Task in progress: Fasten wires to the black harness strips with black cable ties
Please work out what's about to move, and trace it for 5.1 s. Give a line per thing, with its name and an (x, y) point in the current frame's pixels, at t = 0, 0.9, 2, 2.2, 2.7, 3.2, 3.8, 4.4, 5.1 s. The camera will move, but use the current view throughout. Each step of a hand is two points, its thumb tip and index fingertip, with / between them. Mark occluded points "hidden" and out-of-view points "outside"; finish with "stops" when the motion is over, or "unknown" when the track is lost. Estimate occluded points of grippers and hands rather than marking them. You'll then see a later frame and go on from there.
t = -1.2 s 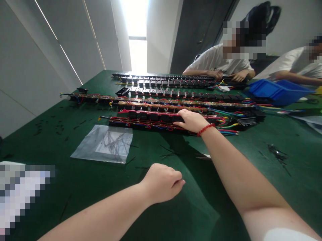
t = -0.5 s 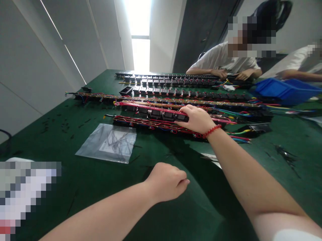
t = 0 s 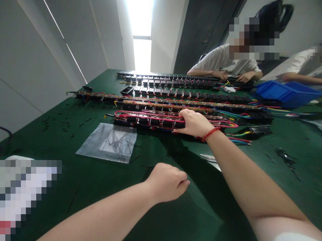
black harness strip with copper rails and long red wire: hidden (186, 117) (198, 103) (202, 100) (225, 101) (254, 171) (201, 192) (202, 199) (191, 195)
left hand: (187, 180)/(179, 186) (188, 180)/(179, 184) (187, 180)/(179, 185) (187, 180)/(180, 183) (187, 181)/(181, 182) (190, 170)/(183, 150) (213, 227)/(207, 218) (194, 201)/(197, 181) (202, 224)/(196, 183)
right hand: (174, 130)/(179, 119) (188, 119)/(187, 114) unknown

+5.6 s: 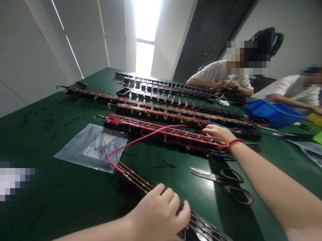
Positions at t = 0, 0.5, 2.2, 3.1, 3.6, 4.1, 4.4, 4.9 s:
black harness strip with copper rails and long red wire: (174, 211) (175, 210) outside outside outside (185, 236) (181, 233) (177, 226)
black harness strip with looped thick red wire: (160, 130) (160, 130) (160, 130) (160, 130) (160, 130) (160, 130) (160, 130) (164, 124)
left hand: outside/(186, 202) (181, 237)/(188, 202) outside outside outside outside/(191, 208) outside/(190, 211) outside/(190, 209)

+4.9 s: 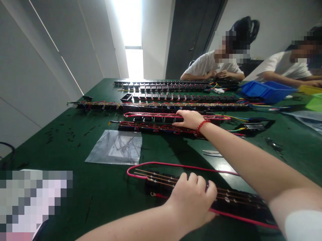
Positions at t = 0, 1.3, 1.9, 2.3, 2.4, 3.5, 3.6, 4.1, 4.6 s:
black harness strip with copper rails and long red wire: (204, 195) (202, 190) (200, 189) (201, 190) (201, 191) (199, 189) (200, 190) (201, 190) (202, 192)
black harness strip with looped thick red wire: (171, 119) (169, 119) (169, 119) (169, 119) (169, 119) (167, 106) stops
left hand: (220, 213)/(210, 182) (220, 209)/(208, 183) (217, 208)/(208, 184) (217, 207)/(208, 183) (218, 208)/(208, 183) (217, 205)/(208, 181) stops
right hand: (174, 122)/(177, 114) (179, 111)/(180, 107) (178, 109)/(179, 105) (177, 122)/(176, 118) (176, 122)/(174, 119) (169, 107)/(168, 103) (168, 107)/(167, 103) (171, 137)/(171, 126) (172, 135)/(178, 129)

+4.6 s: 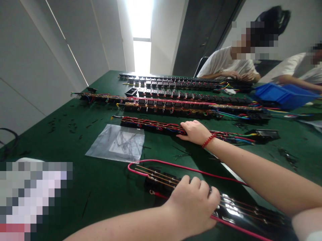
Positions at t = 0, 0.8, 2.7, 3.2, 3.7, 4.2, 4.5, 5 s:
black harness strip with copper rails and long red wire: (205, 200) (210, 202) (207, 196) (208, 199) (209, 199) (210, 200) (210, 200) (212, 202)
black harness strip with thin red wires: (170, 129) (180, 158) stops
left hand: (220, 214)/(213, 190) (214, 190)/(198, 164) (212, 188)/(199, 163) stops
right hand: (176, 134)/(182, 129) (195, 166)/(197, 156) unknown

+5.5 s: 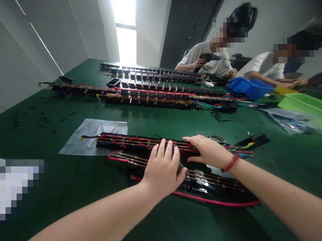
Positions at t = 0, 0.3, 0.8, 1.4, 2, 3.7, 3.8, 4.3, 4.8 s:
black harness strip with copper rails and long red wire: (189, 180) (190, 180) (186, 178) (183, 176) (185, 178) hidden hidden (209, 167) (215, 167)
black harness strip with thin red wires: (163, 145) (163, 142) (147, 110) (143, 107) (145, 109) stops
left hand: (185, 165)/(177, 146) (190, 173)/(186, 155) (193, 180)/(179, 163) (194, 180)/(179, 166) (194, 185)/(177, 167) unknown
right hand: (187, 158)/(180, 141) (188, 150)/(183, 137) (162, 118)/(163, 108) (157, 110)/(157, 104) (190, 162)/(186, 153) (159, 178)/(150, 163) (160, 179)/(150, 164) (159, 173)/(152, 157) (160, 165)/(165, 159)

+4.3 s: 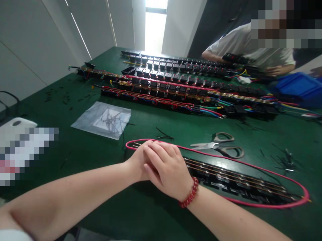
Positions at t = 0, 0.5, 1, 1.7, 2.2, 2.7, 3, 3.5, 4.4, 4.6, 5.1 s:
black harness strip with copper rails and long red wire: (207, 175) (213, 177) (213, 178) (205, 169) (200, 168) (199, 168) (199, 168) (204, 168) stops
black cable tie: hidden hidden hidden hidden (123, 134) (123, 134) (123, 134) hidden hidden (141, 135) hidden
left hand: (163, 157)/(167, 153) (154, 156)/(152, 136) (153, 162)/(149, 145) (153, 156)/(149, 142) (153, 156)/(151, 144) (153, 159)/(153, 150) (154, 160)/(152, 153) (137, 127)/(145, 128) (140, 129)/(145, 121) (140, 128)/(144, 124) (144, 132)/(147, 133)
right hand: (145, 164)/(143, 147) (151, 157)/(159, 153) (153, 157)/(155, 140) (158, 152)/(162, 149) (155, 157)/(162, 150) (152, 161)/(153, 151) (153, 162)/(154, 157) stops

